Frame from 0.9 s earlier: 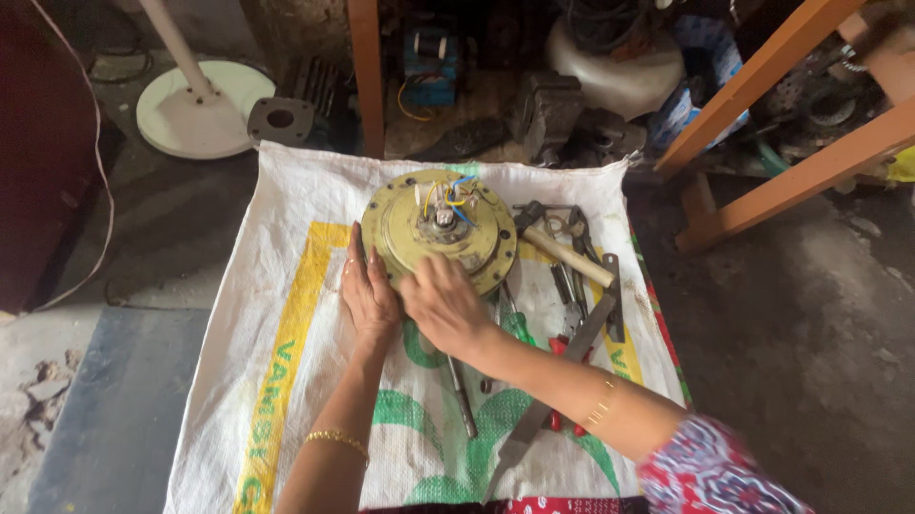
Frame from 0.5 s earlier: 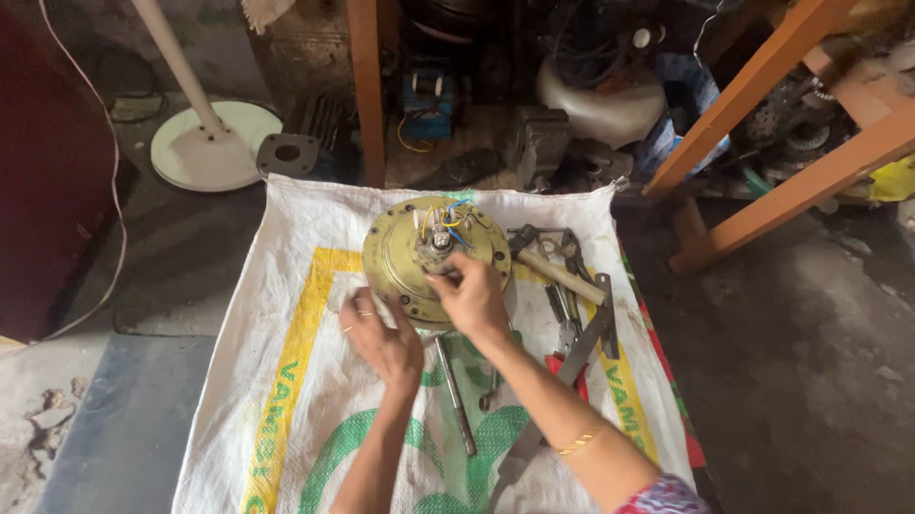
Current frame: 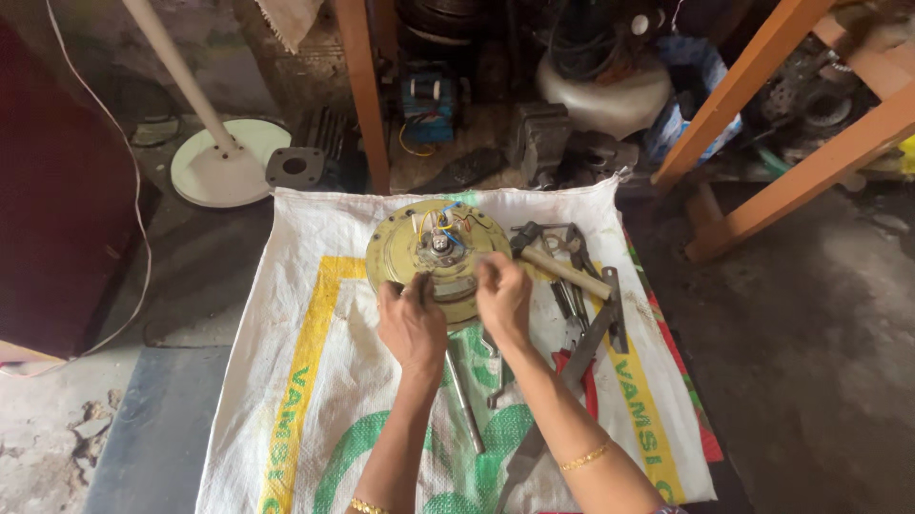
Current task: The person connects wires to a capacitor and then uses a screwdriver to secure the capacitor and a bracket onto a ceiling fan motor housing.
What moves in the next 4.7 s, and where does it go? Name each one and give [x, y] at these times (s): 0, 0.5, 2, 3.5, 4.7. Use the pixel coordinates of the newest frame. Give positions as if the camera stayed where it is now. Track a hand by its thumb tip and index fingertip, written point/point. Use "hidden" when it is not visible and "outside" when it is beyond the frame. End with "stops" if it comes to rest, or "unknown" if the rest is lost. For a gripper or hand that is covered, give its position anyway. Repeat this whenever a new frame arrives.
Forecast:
small dark piece of sandpaper: [426, 288] hidden [404, 258] [377, 289] hidden
left hand: [427, 282]/[419, 274] [419, 255]/[417, 244] [409, 255]/[408, 245] [395, 284]/[391, 282] [470, 290]/[410, 222]
right hand: [486, 270]/[480, 261] [473, 253]/[482, 230] [473, 253]/[487, 225] [487, 234]/[495, 225] [475, 241]/[474, 241]

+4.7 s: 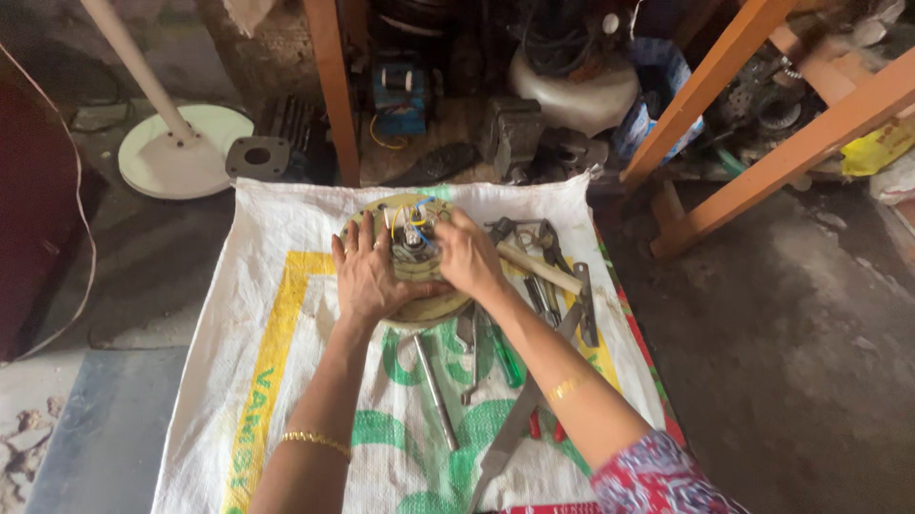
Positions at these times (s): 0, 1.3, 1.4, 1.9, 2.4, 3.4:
left hand: [442, 290]/[379, 220] [437, 289]/[377, 216] [441, 290]/[378, 217] [441, 290]/[382, 223] [439, 294]/[380, 219] [348, 224]/[334, 214]
right hand: [446, 241]/[445, 241] [446, 251]/[439, 246] [451, 237]/[442, 233] [452, 251]/[442, 253] [450, 255]/[439, 247] [499, 256]/[504, 252]

